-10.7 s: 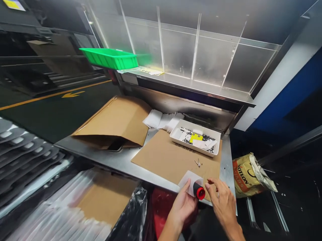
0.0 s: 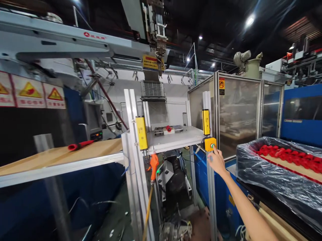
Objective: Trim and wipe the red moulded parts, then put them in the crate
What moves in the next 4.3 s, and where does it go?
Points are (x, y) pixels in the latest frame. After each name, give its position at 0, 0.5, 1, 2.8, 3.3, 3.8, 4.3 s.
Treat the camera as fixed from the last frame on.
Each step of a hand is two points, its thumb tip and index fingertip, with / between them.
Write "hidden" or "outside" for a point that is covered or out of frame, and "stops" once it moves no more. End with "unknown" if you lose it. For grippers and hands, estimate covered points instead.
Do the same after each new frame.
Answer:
yellow label with white backing: hidden hidden (248, 225) hidden hidden hidden outside
right hand: (210, 160)/(208, 160) (211, 168)/(209, 165) (246, 212)/(241, 214) unknown

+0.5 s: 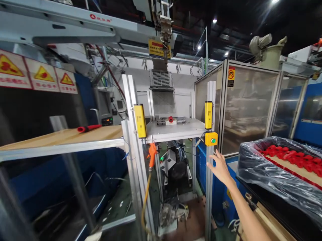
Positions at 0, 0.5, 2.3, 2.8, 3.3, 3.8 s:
right hand: (207, 163)/(207, 159) (237, 213)/(232, 215) unknown

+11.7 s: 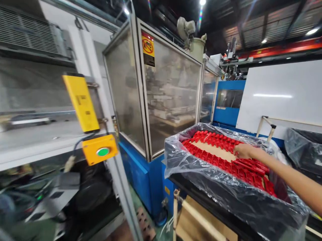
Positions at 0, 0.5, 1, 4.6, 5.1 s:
plain red moulded part: hidden (243, 157) (199, 155) outside outside
right hand: (233, 158)/(236, 157) (231, 146)/(236, 150) (194, 128)/(194, 135) unknown

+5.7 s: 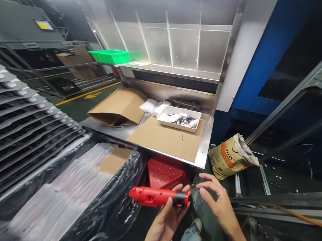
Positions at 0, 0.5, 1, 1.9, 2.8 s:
red moulded part with black collar: (159, 197) (118, 182) (91, 167) (94, 157) (108, 135)
left hand: (170, 196)/(179, 186) (129, 181)/(138, 173) (100, 167)/(115, 163) (99, 155)/(106, 157) (114, 137)/(119, 136)
right hand: (199, 188)/(194, 188) (135, 183)/(137, 183) (100, 168)/(108, 168) (109, 168)/(108, 171) (176, 139)/(179, 138)

